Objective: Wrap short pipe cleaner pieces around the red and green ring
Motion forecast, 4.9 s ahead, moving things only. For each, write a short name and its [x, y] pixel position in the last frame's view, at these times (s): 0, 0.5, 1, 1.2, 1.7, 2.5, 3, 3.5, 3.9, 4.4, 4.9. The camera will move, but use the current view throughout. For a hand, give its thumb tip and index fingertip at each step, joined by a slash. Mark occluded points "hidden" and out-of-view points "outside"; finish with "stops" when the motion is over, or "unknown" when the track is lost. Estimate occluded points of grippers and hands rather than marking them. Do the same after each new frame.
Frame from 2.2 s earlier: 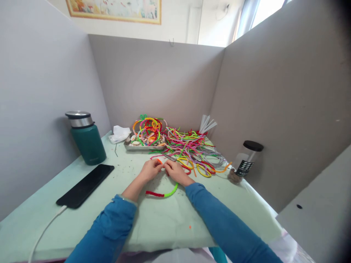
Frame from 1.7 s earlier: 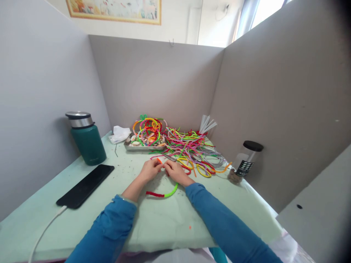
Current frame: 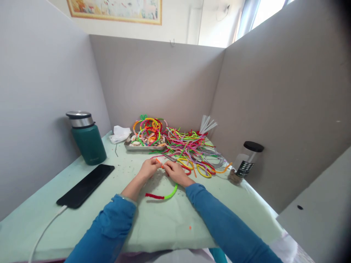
short orange pipe cleaner piece: [160, 163] [161, 162] [161, 164] [161, 163] [163, 167] [163, 167] [163, 167] [162, 172] stops

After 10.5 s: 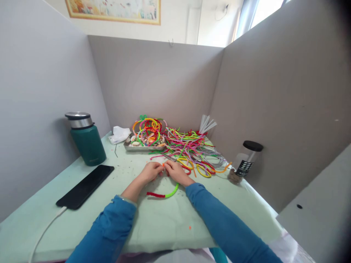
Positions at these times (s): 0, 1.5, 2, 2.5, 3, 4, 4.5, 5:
red and green pipe cleaner ring: [170, 195] [169, 197] [169, 195] [168, 196] [164, 184] [158, 164] [159, 162] [162, 165]
short orange pipe cleaner piece: [163, 167] [162, 166] [161, 165] [161, 167] [160, 159] [157, 144] [158, 144] [160, 146]
metal scissors: [170, 157] [170, 157] [170, 157] [170, 157] hidden hidden [172, 135] [171, 135]
right hand: [166, 165]/[166, 171] [165, 166]/[163, 171] [165, 166]/[164, 170] [163, 167]/[162, 170] [165, 158]/[168, 157] [161, 145]/[165, 142] [166, 138]/[168, 141] [163, 139]/[167, 140]

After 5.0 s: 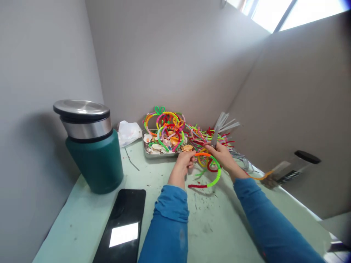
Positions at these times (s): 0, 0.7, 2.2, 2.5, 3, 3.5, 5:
red and green pipe cleaner ring: [214, 181] [206, 188] [204, 192] [204, 192] [203, 191] [203, 188] [203, 193]
short orange pipe cleaner piece: [202, 155] [199, 161] stops
metal scissors: [214, 140] [212, 145] [207, 145] [208, 144] [213, 143] [217, 144] [195, 156]
left hand: [197, 150]/[194, 155] [194, 157]/[192, 161] [195, 160]/[193, 158] [194, 159]/[194, 159] [193, 157]/[192, 159] [193, 159]/[192, 160] [197, 163]/[195, 162]
right hand: [206, 145]/[205, 145] [203, 149]/[201, 151] [200, 154]/[199, 158] [201, 155]/[200, 158] [205, 151]/[202, 151] [209, 150]/[207, 152] [200, 165]/[197, 166]

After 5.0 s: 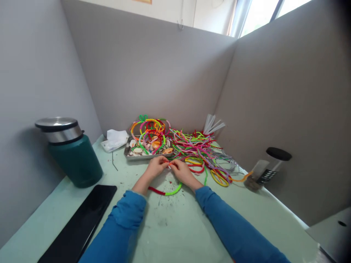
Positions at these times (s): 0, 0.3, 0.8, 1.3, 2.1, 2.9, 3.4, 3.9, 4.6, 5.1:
red and green pipe cleaner ring: [172, 193] [174, 198] [176, 201] [176, 202] [177, 203] [179, 206] stops
short orange pipe cleaner piece: [171, 164] [168, 168] [171, 170] [172, 169] [172, 175] [170, 179] [169, 180] [171, 176] stops
left hand: [169, 164]/[169, 164] [168, 164]/[166, 165] [166, 169]/[168, 167] [169, 172]/[172, 171] [170, 175]/[170, 179] [172, 176]/[170, 181] unknown
right hand: [171, 165]/[169, 167] [170, 169]/[167, 169] [174, 172]/[171, 172] [175, 172]/[173, 173] [175, 175]/[172, 176] [175, 176]/[172, 178] [174, 176]/[172, 177] [175, 173]/[172, 175] stops

